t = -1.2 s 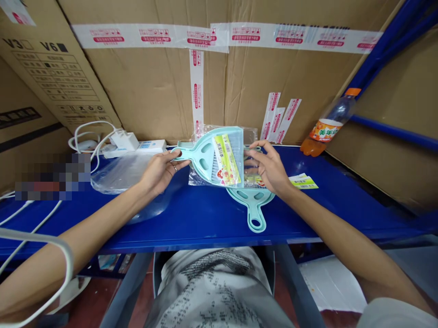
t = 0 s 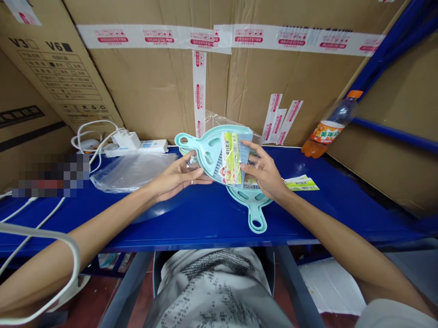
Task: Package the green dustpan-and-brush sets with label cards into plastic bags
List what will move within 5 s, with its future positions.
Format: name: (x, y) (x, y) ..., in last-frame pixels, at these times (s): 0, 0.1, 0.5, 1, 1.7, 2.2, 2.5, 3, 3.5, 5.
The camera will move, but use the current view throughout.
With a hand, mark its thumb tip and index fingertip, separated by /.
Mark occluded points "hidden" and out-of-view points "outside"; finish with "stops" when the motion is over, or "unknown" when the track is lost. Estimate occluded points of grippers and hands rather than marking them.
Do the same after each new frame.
green dustpan-and-brush set in clear bag: hidden hidden (219, 157) (218, 158) (221, 164) (222, 167) (220, 167) (214, 161) (222, 167) (274, 154)
left hand: (206, 169)/(209, 156) (207, 170)/(208, 157) (204, 166)/(202, 153) (208, 175)/(204, 160) (205, 169)/(205, 166) (194, 150)/(193, 159) (196, 154)/(191, 162) (187, 151)/(187, 157) (194, 155)/(195, 161) (197, 169)/(199, 168)
right hand: (237, 165)/(241, 142) (237, 166)/(242, 142) (236, 168)/(242, 140) (231, 174)/(232, 148) (236, 170)/(228, 161) (233, 176)/(228, 155) (237, 165)/(231, 149) (249, 157)/(260, 134) (234, 170)/(239, 158) (272, 143)/(268, 138)

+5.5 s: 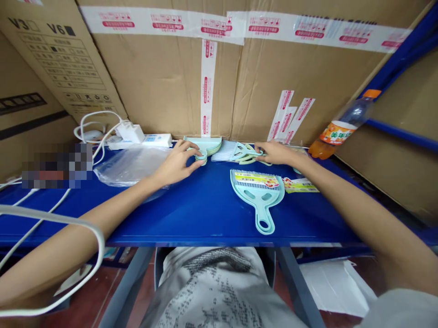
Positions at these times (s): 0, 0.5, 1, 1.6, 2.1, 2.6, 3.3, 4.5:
green dustpan-and-brush set with label card: (258, 190) (258, 190) (258, 190) (258, 190) (258, 190) (258, 190) (259, 191) (227, 199)
stack of yellow-green label cards: (300, 186) (300, 186) (300, 186) (300, 186) (300, 186) (300, 186) (300, 186) (285, 187)
left hand: (203, 161)/(202, 159) (202, 164)/(203, 159) (201, 164)/(202, 159) (199, 164)/(202, 160) (199, 164)/(203, 161) (200, 164)/(203, 161) (207, 168)/(212, 168) (204, 198)/(197, 192)
right hand: (256, 159)/(256, 155) (259, 167)/(262, 162) (265, 171)/(277, 171) (258, 166)/(261, 170) (257, 150)/(259, 152) (237, 165)/(240, 166) (257, 184)/(259, 176) (292, 194)/(268, 178)

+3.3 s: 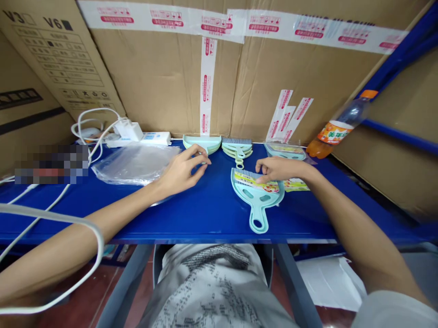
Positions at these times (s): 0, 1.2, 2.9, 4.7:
green dustpan-and-brush set in clear bag: (286, 152) (286, 152) (270, 154) (275, 153)
green dustpan-and-brush set with label card: (257, 190) (226, 197) (220, 192) (233, 168)
stack of yellow-green label cards: (296, 185) (283, 186) (293, 184) (293, 184)
left hand: (206, 167)/(211, 167) (203, 196)/(197, 190) (196, 196)/(190, 189) (210, 178)/(205, 157)
right hand: (256, 183)/(258, 175) (290, 193)/(267, 177) (272, 152)/(274, 146) (240, 176)/(235, 156)

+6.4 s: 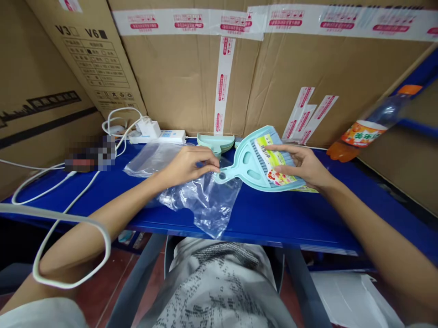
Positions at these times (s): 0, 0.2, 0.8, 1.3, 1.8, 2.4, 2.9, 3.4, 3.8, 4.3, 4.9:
green dustpan-and-brush set with label card: (264, 163) (253, 175) (241, 169) (252, 158) (257, 154) (249, 161) (249, 160) (248, 160) (246, 155) (248, 162) (249, 163)
clear plastic bag: (204, 199) (203, 207) (198, 175) (222, 156) (227, 151) (228, 165) (233, 167) (242, 164) (252, 160) (254, 166) (254, 169)
left hand: (223, 172)/(218, 171) (227, 181)/(222, 178) (187, 130)/(179, 143) (221, 156)/(222, 151) (214, 143)/(214, 144) (212, 152)/(213, 155) (211, 152)/(213, 154) (210, 150)/(212, 154) (207, 149)/(210, 152) (211, 151)/(213, 155) (213, 151)/(212, 156)
right hand: (272, 170)/(266, 149) (261, 184)/(250, 161) (249, 178)/(245, 156) (260, 168)/(260, 145) (264, 161)/(266, 139) (259, 168)/(256, 148) (274, 151)/(276, 140) (271, 155)/(272, 146) (277, 150)/(285, 140) (271, 158)/(268, 151) (270, 154)/(269, 159)

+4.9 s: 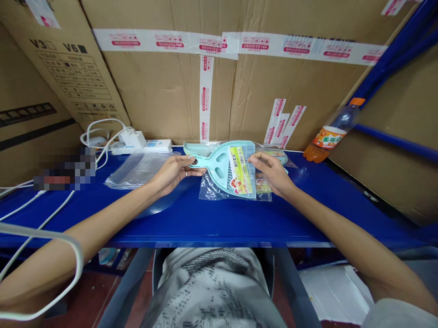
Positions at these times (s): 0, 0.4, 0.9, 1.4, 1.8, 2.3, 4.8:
green dustpan-and-brush set with label card: (231, 169) (231, 167) (235, 172) (234, 172) (233, 171) (232, 168) (275, 147)
clear plastic bag: (234, 173) (237, 170) (239, 177) (239, 176) (237, 175) (235, 172) (275, 144)
right hand: (249, 159)/(250, 163) (252, 159)/(257, 163) (253, 154)/(253, 161) (257, 152)/(257, 158) (246, 173)/(239, 160) (255, 155)/(249, 145) (272, 136)/(266, 136)

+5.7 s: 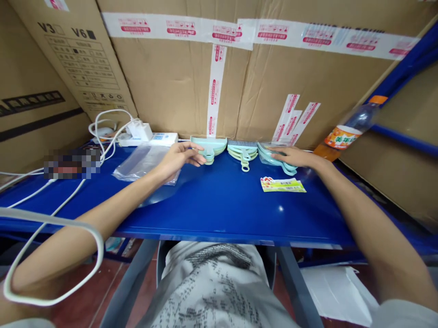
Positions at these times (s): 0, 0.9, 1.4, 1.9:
left hand: (200, 152)/(203, 152) (209, 158)/(206, 157) (209, 158)/(206, 158) (208, 150)/(202, 154)
right hand: (268, 158)/(264, 151) (242, 161)/(243, 156) (243, 171)/(240, 167) (241, 170)/(238, 166)

